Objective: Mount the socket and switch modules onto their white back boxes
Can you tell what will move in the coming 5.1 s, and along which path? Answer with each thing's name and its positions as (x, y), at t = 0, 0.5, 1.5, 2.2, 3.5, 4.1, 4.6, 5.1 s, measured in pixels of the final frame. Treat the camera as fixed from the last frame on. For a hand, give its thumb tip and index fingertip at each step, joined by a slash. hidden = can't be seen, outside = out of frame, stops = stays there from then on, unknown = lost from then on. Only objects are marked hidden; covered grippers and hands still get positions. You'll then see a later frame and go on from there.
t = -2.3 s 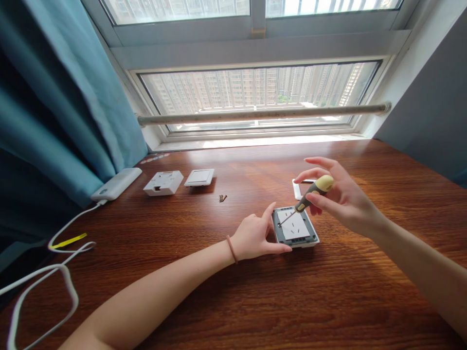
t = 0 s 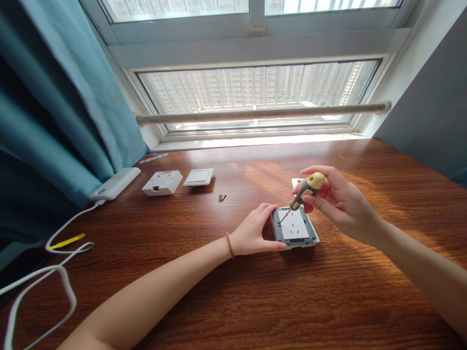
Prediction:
yellow and grey screwdriver: (301, 196) (304, 201) (303, 197) (302, 198) (303, 197) (306, 198) (305, 206) (306, 201)
right hand: (306, 199)/(303, 178) (300, 207)/(306, 184) (301, 202)/(308, 185) (301, 201)/(306, 174) (312, 197)/(301, 165) (307, 195)/(309, 180) (300, 214)/(306, 204) (296, 208)/(302, 199)

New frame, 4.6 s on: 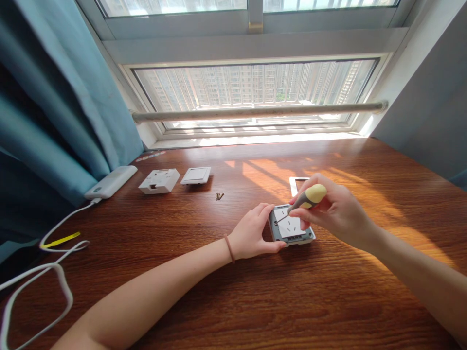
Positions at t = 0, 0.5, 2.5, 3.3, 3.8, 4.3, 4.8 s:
yellow and grey screwdriver: (300, 203) (302, 199) (356, 197) (366, 212) (361, 210) (346, 206) (355, 196)
small dark screw: (217, 196) (217, 196) hidden (214, 198) (214, 198) (270, 214) (317, 210)
left hand: (286, 248)/(284, 209) (286, 249)/(282, 206) (249, 196)/(246, 187) (216, 195)/(213, 197) (215, 194)/(213, 195) (261, 209)/(260, 206) (303, 213)/(303, 212)
right hand: (295, 212)/(302, 201) (291, 205)/(298, 197) (355, 165)/(354, 182) (362, 180)/(362, 196) (361, 177)/(359, 193) (370, 179)/(352, 194) (375, 177)/(365, 188)

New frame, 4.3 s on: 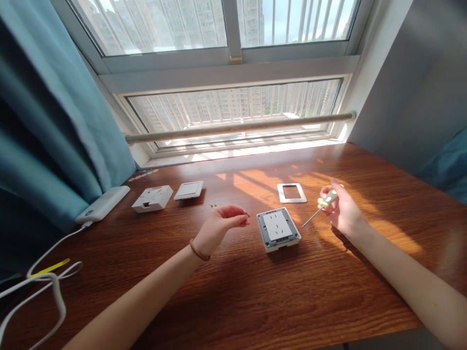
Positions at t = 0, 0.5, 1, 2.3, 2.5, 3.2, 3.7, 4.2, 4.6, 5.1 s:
yellow and grey screwdriver: (322, 205) (329, 196) (330, 197) (309, 183) (295, 183) (295, 187) (296, 188) (302, 189) stops
small dark screw: (248, 216) (293, 210) (289, 209) (290, 211) (290, 215) (293, 219) (293, 218) (292, 218) (299, 210) (296, 211)
left hand: (249, 215)/(248, 213) (289, 216)/(289, 215) (287, 217)/(287, 216) (289, 217)/(289, 217) (289, 218)/(289, 218) (291, 220)/(291, 221) (291, 221)/(291, 221) (290, 221)/(289, 221) (295, 234)/(288, 209) (294, 247)/(288, 210)
right hand: (336, 180)/(327, 195) (341, 178)/(336, 188) (341, 182)/(339, 189) (302, 185)/(308, 170) (285, 176)/(288, 166) (286, 181)/(289, 171) (283, 186)/(293, 178) (299, 188)/(302, 179) (292, 189)/(307, 183) (293, 188)/(303, 182)

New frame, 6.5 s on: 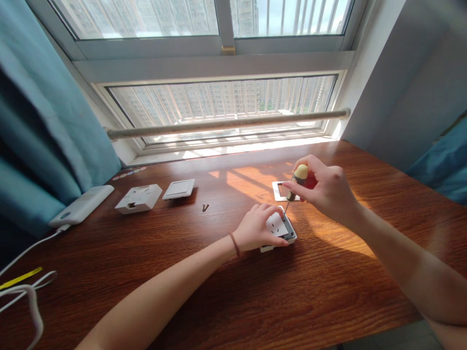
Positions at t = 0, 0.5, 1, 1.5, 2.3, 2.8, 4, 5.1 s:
left hand: (290, 247)/(285, 217) (289, 247)/(281, 208) (289, 247)/(281, 208) (289, 247)/(281, 207) (289, 247)/(282, 208) (289, 247)/(282, 208) (290, 247)/(284, 215) (290, 248)/(284, 215)
right hand: (286, 185)/(297, 177) (293, 189)/(285, 174) (287, 188)/(282, 168) (288, 185)/(293, 183) (290, 180)/(290, 173) (292, 182)/(299, 180) (295, 183)/(290, 169) (288, 182)/(298, 183)

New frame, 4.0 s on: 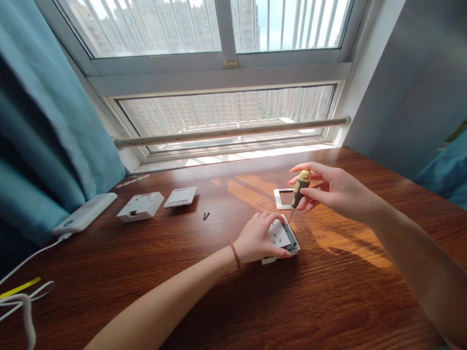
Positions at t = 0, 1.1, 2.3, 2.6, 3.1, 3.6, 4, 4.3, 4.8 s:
right hand: (296, 191)/(291, 177) (289, 190)/(300, 191) (299, 189)/(304, 183) (293, 187)/(294, 185) (291, 187)/(304, 188) (290, 200)/(295, 189) (278, 199)/(281, 183) (293, 203)/(288, 187) (292, 190)/(303, 195)

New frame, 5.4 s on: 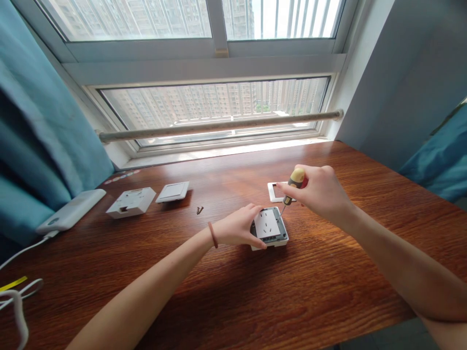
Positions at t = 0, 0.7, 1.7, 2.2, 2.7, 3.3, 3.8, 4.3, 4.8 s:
yellow and grey screwdriver: (291, 191) (302, 167) (318, 188) (318, 189) (318, 190) (318, 189) (317, 190) stops
left hand: (268, 250)/(270, 212) (268, 253)/(266, 209) (263, 257)/(252, 213) (261, 250)/(253, 213) (261, 250)/(253, 215) (248, 226)/(250, 212) (249, 219)/(255, 220) (249, 219)/(255, 219) (243, 217)/(247, 212)
right hand: (282, 185)/(298, 190) (302, 174)/(300, 164) (321, 194)/(322, 185) (320, 195)/(321, 187) (320, 195)/(318, 187) (320, 194)/(317, 187) (319, 194)/(318, 188) (302, 199)/(298, 193) (282, 201)/(279, 198)

